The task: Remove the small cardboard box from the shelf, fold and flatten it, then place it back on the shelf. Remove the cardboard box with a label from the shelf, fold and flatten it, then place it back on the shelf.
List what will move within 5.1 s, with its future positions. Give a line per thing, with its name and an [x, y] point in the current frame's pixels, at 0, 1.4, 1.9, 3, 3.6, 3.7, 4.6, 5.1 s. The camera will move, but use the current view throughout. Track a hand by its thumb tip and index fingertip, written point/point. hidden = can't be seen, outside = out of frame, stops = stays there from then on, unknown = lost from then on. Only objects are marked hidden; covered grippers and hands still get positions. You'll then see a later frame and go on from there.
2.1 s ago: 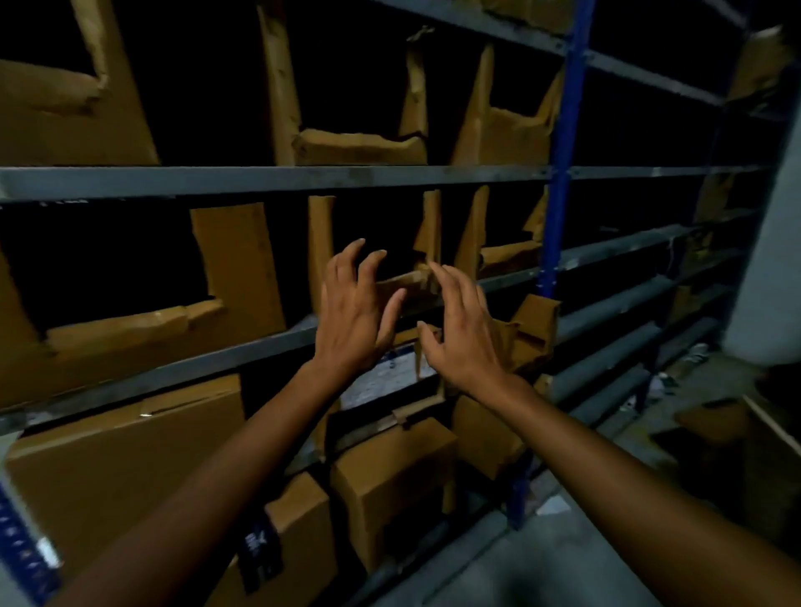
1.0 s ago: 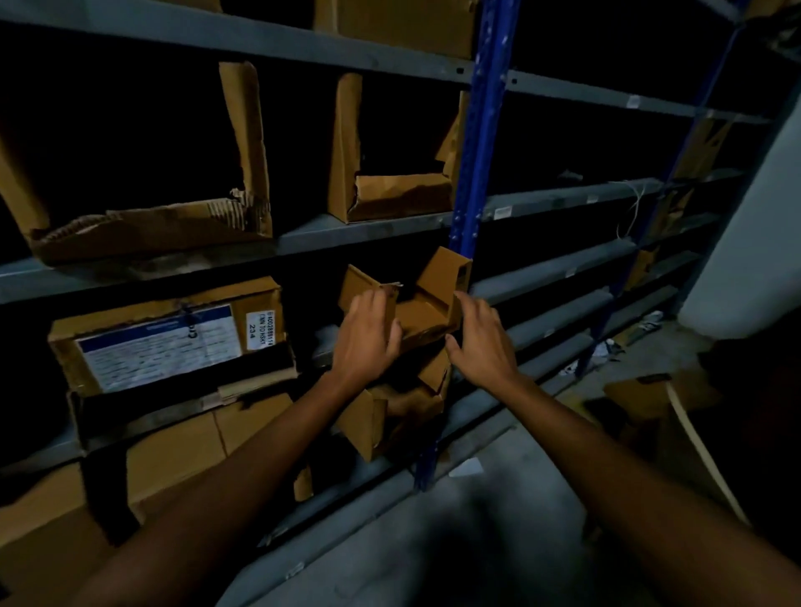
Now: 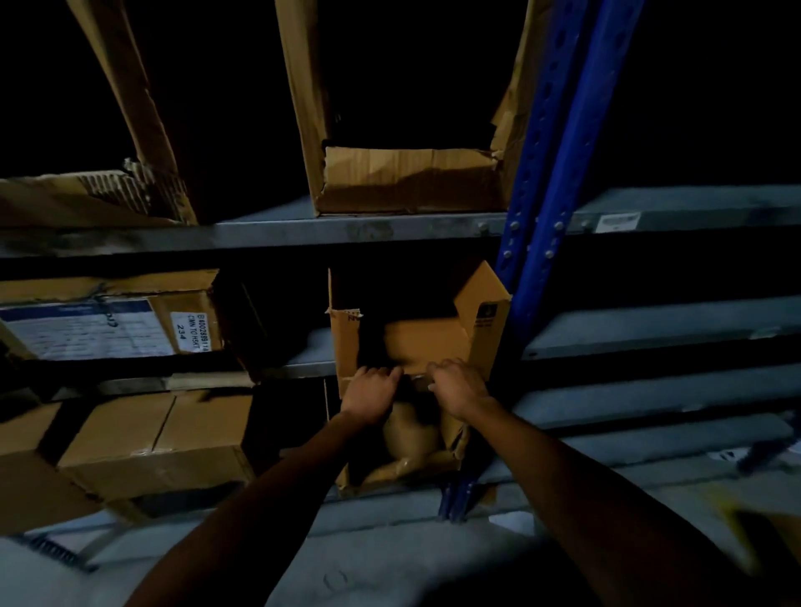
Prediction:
small cut-open cardboard box: [413, 334] [404, 319] stops
left hand: [387, 386]/[395, 369] [397, 346]/[390, 335] [401, 347]/[391, 334] [395, 348]/[390, 334] [391, 357]/[393, 322] [385, 366]/[393, 329] [251, 405]/[264, 353] [138, 401]/[139, 391]
right hand: [433, 385]/[433, 373] [424, 339]/[423, 335] [427, 339]/[423, 332] [414, 356]/[416, 328] [422, 360]/[431, 319] [421, 369]/[431, 326] [284, 380]/[301, 337] [186, 392]/[197, 354]

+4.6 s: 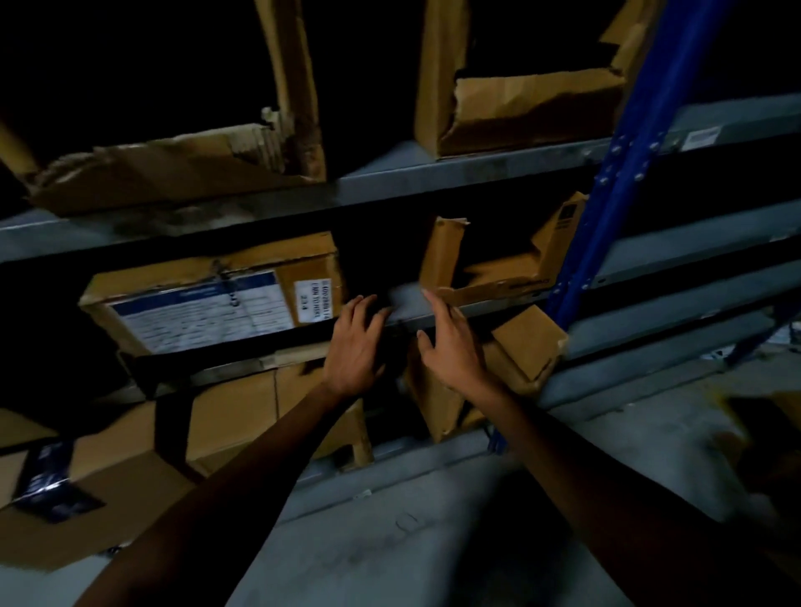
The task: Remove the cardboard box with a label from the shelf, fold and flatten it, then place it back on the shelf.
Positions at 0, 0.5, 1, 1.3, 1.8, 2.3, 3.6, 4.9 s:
cardboard box with blue and white label: [219, 308] [219, 308] [246, 304] [259, 300] [256, 321] [208, 422] hidden outside
left hand: [383, 364]/[382, 313] [280, 378]/[273, 369] [182, 402]/[161, 371] [168, 385]/[130, 328] [153, 407]/[112, 355] outside unknown
right hand: [420, 333]/[428, 289] [326, 361]/[325, 323] [262, 328]/[272, 331] [271, 305]/[267, 324] [277, 354]/[275, 354] [232, 530]/[234, 487] unknown

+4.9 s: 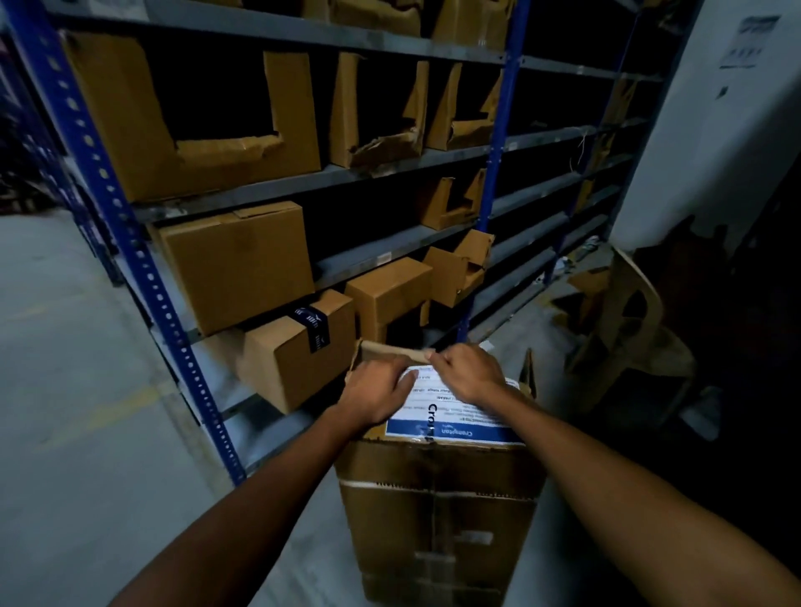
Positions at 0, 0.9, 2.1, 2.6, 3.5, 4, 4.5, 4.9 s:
cardboard box with blue and white label: [441, 457] [447, 426] [456, 408] [454, 403] [483, 356] [476, 289] [453, 250] [457, 242]
left hand: [418, 370]/[410, 375] [373, 363]/[364, 358] [381, 321]/[379, 276] [390, 290]/[397, 237] [389, 316]/[389, 323] [372, 261]/[380, 251] [359, 241]/[363, 225] [381, 246]/[383, 227]
right hand: [428, 349]/[447, 377] [441, 356]/[459, 378] [464, 329]/[480, 356] [531, 355]/[569, 323] [585, 308]/[585, 301] [583, 248]/[585, 244] [531, 212]/[531, 211] [520, 213]/[520, 213]

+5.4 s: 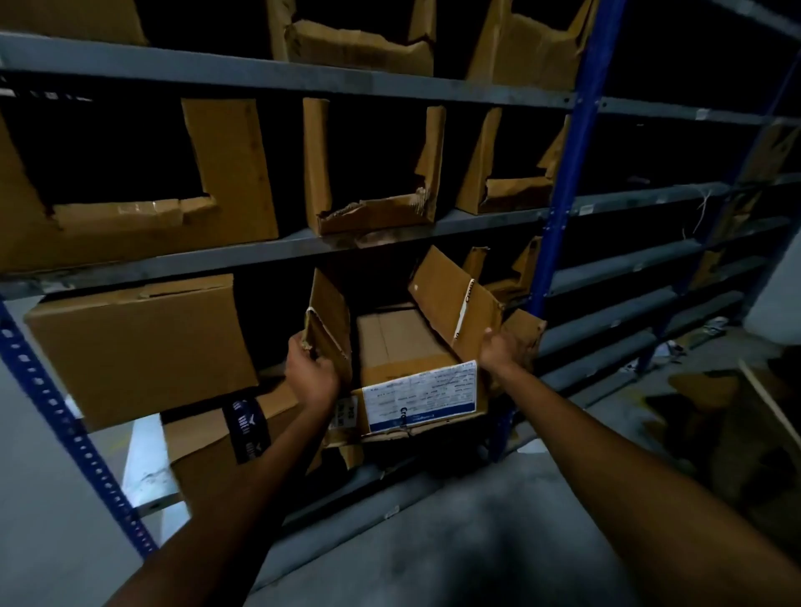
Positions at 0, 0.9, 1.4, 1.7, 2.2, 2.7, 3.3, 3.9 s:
cardboard box with blue and white label: [403, 357] [407, 309] [400, 313] [389, 305] [373, 305] stops
left hand: [317, 362]/[311, 334] [355, 313]/[329, 291] [381, 340]/[374, 332] [365, 328]/[359, 327] [349, 319]/[341, 312] stops
right hand: [489, 325]/[490, 336] [454, 306]/[458, 295] [437, 322]/[430, 318] [425, 311]/[419, 313] [404, 303]/[400, 301] stops

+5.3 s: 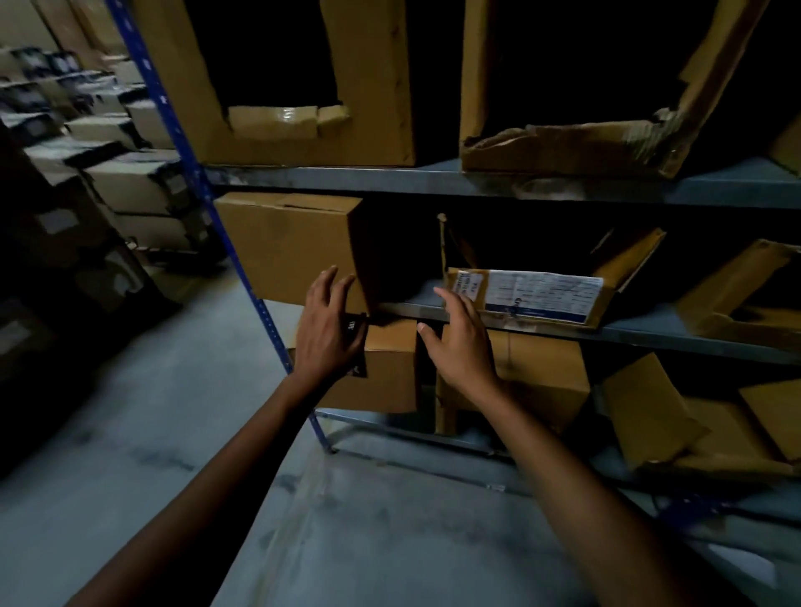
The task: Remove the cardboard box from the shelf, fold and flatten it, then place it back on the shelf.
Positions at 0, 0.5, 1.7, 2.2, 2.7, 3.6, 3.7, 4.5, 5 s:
plain taped cardboard box: [294, 248] [294, 248] [292, 253] [226, 290] [161, 326] outside outside outside outside
left hand: [363, 320]/[349, 276] [238, 313]/[221, 278] [217, 250]/[238, 260] [171, 280]/[195, 292] [120, 341]/[145, 351] outside outside outside outside/[67, 599]
right hand: [422, 323]/[438, 287] [300, 329]/[318, 299] [334, 312]/[348, 288] [276, 343]/[277, 338] [196, 435]/[206, 433] outside outside outside outside

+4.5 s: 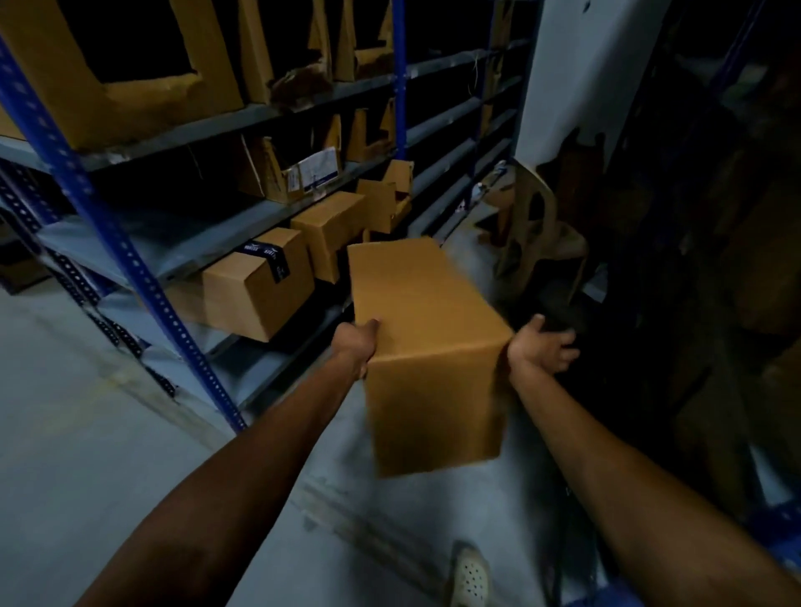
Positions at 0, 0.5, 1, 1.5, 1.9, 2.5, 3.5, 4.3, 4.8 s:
plain taped cardboard box: [428, 357] [405, 382] [382, 324] [368, 251] [381, 219] [408, 216] [460, 222] [456, 237] [437, 237]
left hand: [377, 317]/[371, 335] [391, 342]/[374, 335] [324, 250]/[303, 267] [310, 179]/[294, 205] [311, 138]/[298, 169] [384, 125]/[369, 157] [397, 139]/[398, 170] [401, 170]/[394, 163] [374, 168]/[370, 166]
right hand: [538, 320]/[567, 337] [413, 313]/[410, 320] [367, 260]/[381, 285] [317, 177]/[337, 197] [372, 134]/[386, 157] [421, 111]/[431, 129] [423, 119]/[435, 124] [382, 124]/[386, 126] [474, 169]/[502, 157]

